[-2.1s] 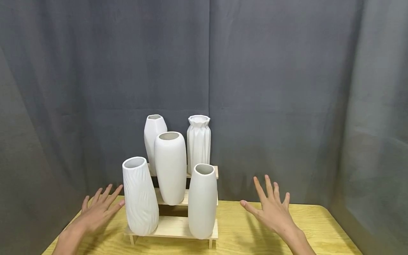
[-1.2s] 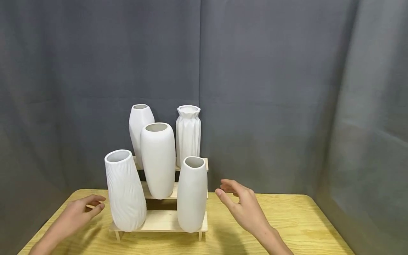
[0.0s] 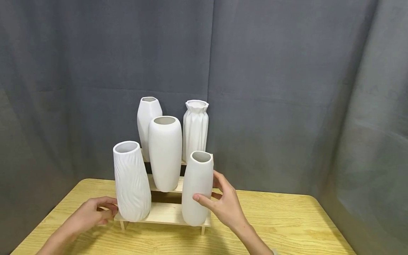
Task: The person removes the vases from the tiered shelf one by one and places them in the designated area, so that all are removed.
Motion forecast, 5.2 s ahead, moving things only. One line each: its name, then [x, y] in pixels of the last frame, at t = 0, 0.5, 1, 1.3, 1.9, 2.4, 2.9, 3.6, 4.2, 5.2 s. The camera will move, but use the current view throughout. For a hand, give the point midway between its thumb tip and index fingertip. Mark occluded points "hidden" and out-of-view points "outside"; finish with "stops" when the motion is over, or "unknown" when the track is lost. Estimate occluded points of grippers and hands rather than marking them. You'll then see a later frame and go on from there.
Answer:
smooth white oval vase with teardrop opening: [198, 189] [198, 189] [198, 190] [198, 190] [203, 185] [206, 186] [214, 180] [230, 170] [240, 169] [263, 169]
right hand: [201, 179] [202, 179] [202, 179] [202, 180] [207, 177] [209, 177] [217, 172] [232, 164] [242, 162] [263, 163]

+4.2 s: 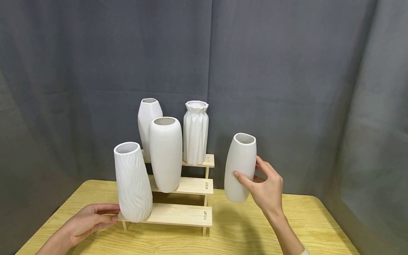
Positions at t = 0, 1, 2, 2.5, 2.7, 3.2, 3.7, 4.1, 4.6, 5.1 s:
smooth white oval vase with teardrop opening: [240, 169] [264, 169] [291, 177] [294, 179] stops
right hand: [242, 162] [264, 162] [290, 168] [292, 170] [292, 171] [295, 172] [303, 166] [296, 156] [279, 158] [265, 160]

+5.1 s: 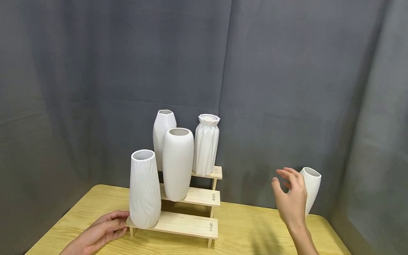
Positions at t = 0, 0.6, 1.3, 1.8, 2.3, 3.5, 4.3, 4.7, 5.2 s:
right hand: [273, 173] [259, 176] [247, 179] [225, 187] [203, 195] [152, 196] [150, 196] [149, 198] [144, 201]

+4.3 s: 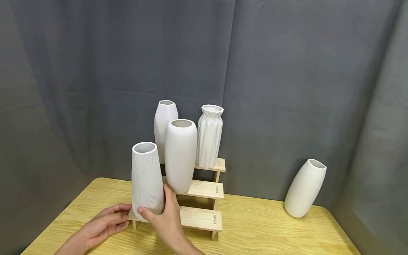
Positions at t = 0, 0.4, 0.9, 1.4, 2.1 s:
white tapered vase with wavy texture: [147, 182] [147, 183] [140, 186] [143, 181] [153, 167]
right hand: [153, 190] [152, 192] [146, 196] [148, 192] [159, 182]

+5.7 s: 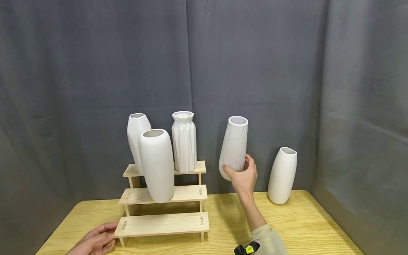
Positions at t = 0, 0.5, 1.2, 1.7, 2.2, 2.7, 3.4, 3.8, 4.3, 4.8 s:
white tapered vase with wavy texture: [233, 148] [241, 157] [248, 169] stops
right hand: [234, 157] [240, 166] [246, 176] [246, 178] [246, 178] [249, 165] [235, 157] [214, 160] [189, 168] [172, 173]

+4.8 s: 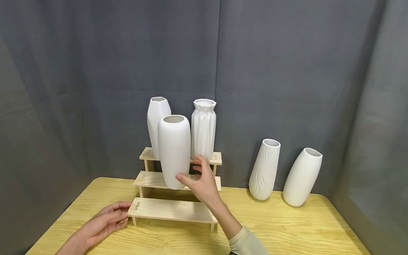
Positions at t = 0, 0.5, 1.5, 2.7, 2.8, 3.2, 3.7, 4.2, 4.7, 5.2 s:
smooth white vase with rounded shoulders: [175, 152] [174, 152] [174, 152] [176, 153] [177, 152] [182, 147] [184, 146] [188, 145] [196, 143] [207, 149]
right hand: [187, 163] [181, 164] [178, 163] [180, 162] [180, 161] [185, 157] [188, 156] [191, 157] [197, 156] [208, 160]

